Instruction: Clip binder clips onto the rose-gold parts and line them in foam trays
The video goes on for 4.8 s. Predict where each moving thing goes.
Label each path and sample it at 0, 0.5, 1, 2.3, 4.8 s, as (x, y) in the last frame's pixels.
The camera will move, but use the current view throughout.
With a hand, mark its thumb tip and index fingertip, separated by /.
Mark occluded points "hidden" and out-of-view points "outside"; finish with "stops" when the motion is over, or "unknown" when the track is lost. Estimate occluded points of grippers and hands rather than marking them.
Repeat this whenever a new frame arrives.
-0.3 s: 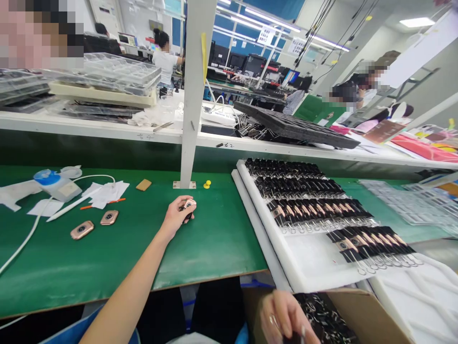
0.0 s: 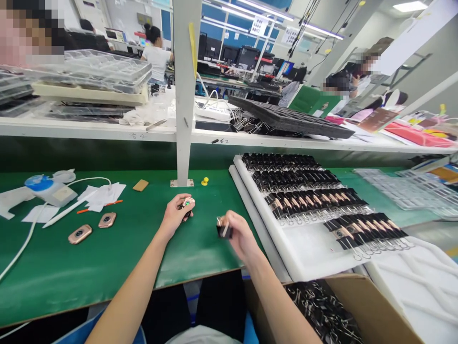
rose-gold square part: (188, 203) (190, 203) (194, 203) (194, 207) (367, 241)
rose-gold square part: (107, 220) (107, 220) (107, 220) (107, 220) (173, 195)
black binder clip: (185, 214) (186, 214) (187, 209) (184, 208) (357, 231)
black binder clip: (224, 230) (202, 199) (201, 195) (203, 205) (376, 253)
left hand: (196, 203)/(192, 197) (198, 203)/(193, 197) (198, 205)/(197, 199) (196, 206)/(195, 201) (187, 197)/(180, 190)
right hand: (230, 217)/(231, 229) (205, 188)/(209, 196) (206, 189)/(205, 191) (210, 199)/(209, 210) (347, 243)/(346, 237)

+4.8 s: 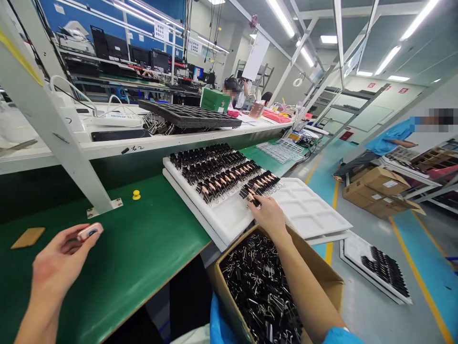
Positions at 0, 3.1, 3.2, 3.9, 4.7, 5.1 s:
rose-gold square part: (251, 196) (240, 201) stops
rose-gold square part: (90, 231) (106, 229) (106, 229) (96, 228) (105, 228) (110, 229)
black binder clip: (245, 192) (236, 197) stops
black binder clip: (256, 202) (245, 206) stops
black binder clip: hidden (145, 328) (146, 316) (132, 228) (135, 223) (134, 226)
left hand: (108, 226)/(98, 222) (122, 225)/(121, 222) (122, 225)/(121, 222) (108, 224)/(115, 220) (116, 225)/(116, 219) (119, 224)/(120, 219)
right hand: (251, 202)/(251, 197) (147, 341)/outside (147, 327)/(151, 343) (137, 220)/(139, 232) (142, 217)/(136, 221) (141, 221)/(135, 223)

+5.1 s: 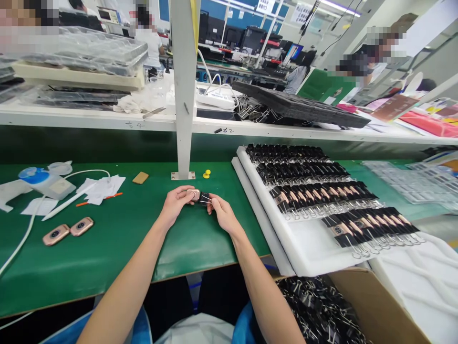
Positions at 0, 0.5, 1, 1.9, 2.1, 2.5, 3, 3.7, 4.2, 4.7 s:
rose-gold square part: (195, 195) (195, 197) (190, 193) (190, 191) (191, 192) (193, 193) (194, 194) (195, 196) (196, 201) (198, 209)
black binder clip: (204, 199) (203, 199) (197, 197) (187, 202) (188, 203) (184, 196) (183, 197) (188, 202) (187, 201) (189, 207)
black binder clip: hidden hidden hidden hidden hidden hidden (304, 300) (227, 222) (210, 204) (207, 209)
left hand: (197, 193)/(195, 188) (199, 195)/(196, 190) (195, 190)/(192, 185) (194, 192)/(191, 184) (196, 193)/(192, 185) (197, 195)/(193, 187) (197, 195)/(193, 188) (193, 190)/(195, 189) (199, 201)/(199, 194) (202, 208)/(204, 203)
right hand: (212, 198)/(204, 196) (211, 198)/(203, 197) (233, 241)/(230, 234) (292, 326)/(290, 327) (297, 325)/(294, 331) (283, 315)/(282, 318) (296, 303)/(298, 317) (238, 229)/(227, 227) (218, 200)/(210, 201) (213, 206)/(207, 207)

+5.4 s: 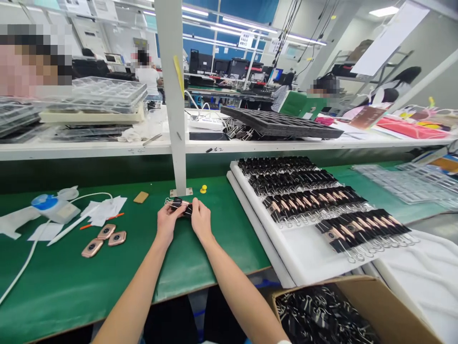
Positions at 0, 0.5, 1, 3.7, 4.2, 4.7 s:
rose-gold square part: (185, 207) (190, 209) (190, 213) (323, 236) stops
rose-gold square part: (117, 238) (117, 238) (117, 238) (122, 241) (162, 215) (189, 208)
black binder clip: (176, 204) (182, 207) (185, 206) (316, 228) stops
black binder clip: (190, 211) (194, 213) (193, 222) (330, 247) stops
left hand: (186, 204)/(182, 201) (193, 208)/(187, 205) (193, 211)/(190, 203) (130, 241)/(120, 241) (169, 217)/(163, 210) (194, 208)/(188, 206)
right hand: (197, 197)/(190, 207) (200, 196)/(195, 210) (193, 206)/(193, 219) unknown

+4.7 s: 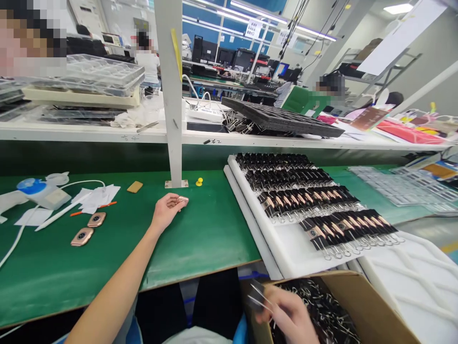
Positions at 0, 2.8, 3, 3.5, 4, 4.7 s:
rose-gold square part: (182, 201) (178, 201) (179, 201) (180, 202) (184, 204) (189, 208)
black binder clip: (256, 295) (175, 213) (176, 213) (175, 212) (177, 209) (179, 212)
black binder clip: hidden (267, 305) (220, 250) (197, 198) (199, 201) (196, 204)
left hand: (188, 201)/(181, 199) (181, 200)/(181, 196) (182, 201)/(182, 197) (185, 201)/(183, 198) (191, 204)/(187, 200) (193, 209)/(192, 200)
right hand: (252, 294)/(249, 317) (275, 303)/(273, 304) (220, 245)/(223, 250) (200, 196)/(202, 187) (205, 192)/(203, 193) (200, 194)/(200, 196)

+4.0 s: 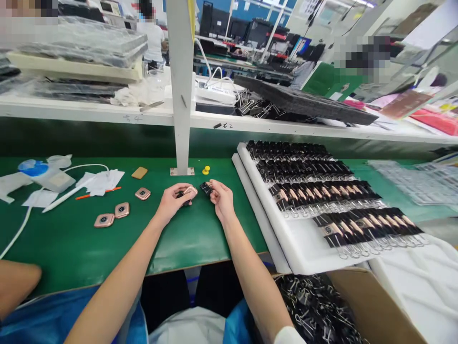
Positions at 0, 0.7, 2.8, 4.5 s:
rose-gold square part: (190, 192) (194, 196) (321, 230) (321, 230)
rose-gold square part: (143, 193) (143, 193) (144, 192) (183, 189)
black binder clip: (182, 197) (185, 199) (315, 220) (315, 220)
black binder clip: (206, 189) (202, 192) (326, 241) (326, 241)
left hand: (198, 193)/(194, 188) (200, 199)/(198, 189) (148, 189)/(135, 191) (189, 189)/(186, 186)
right hand: (212, 181)/(210, 182) (207, 183)/(207, 185) (343, 293)/(342, 295) unknown

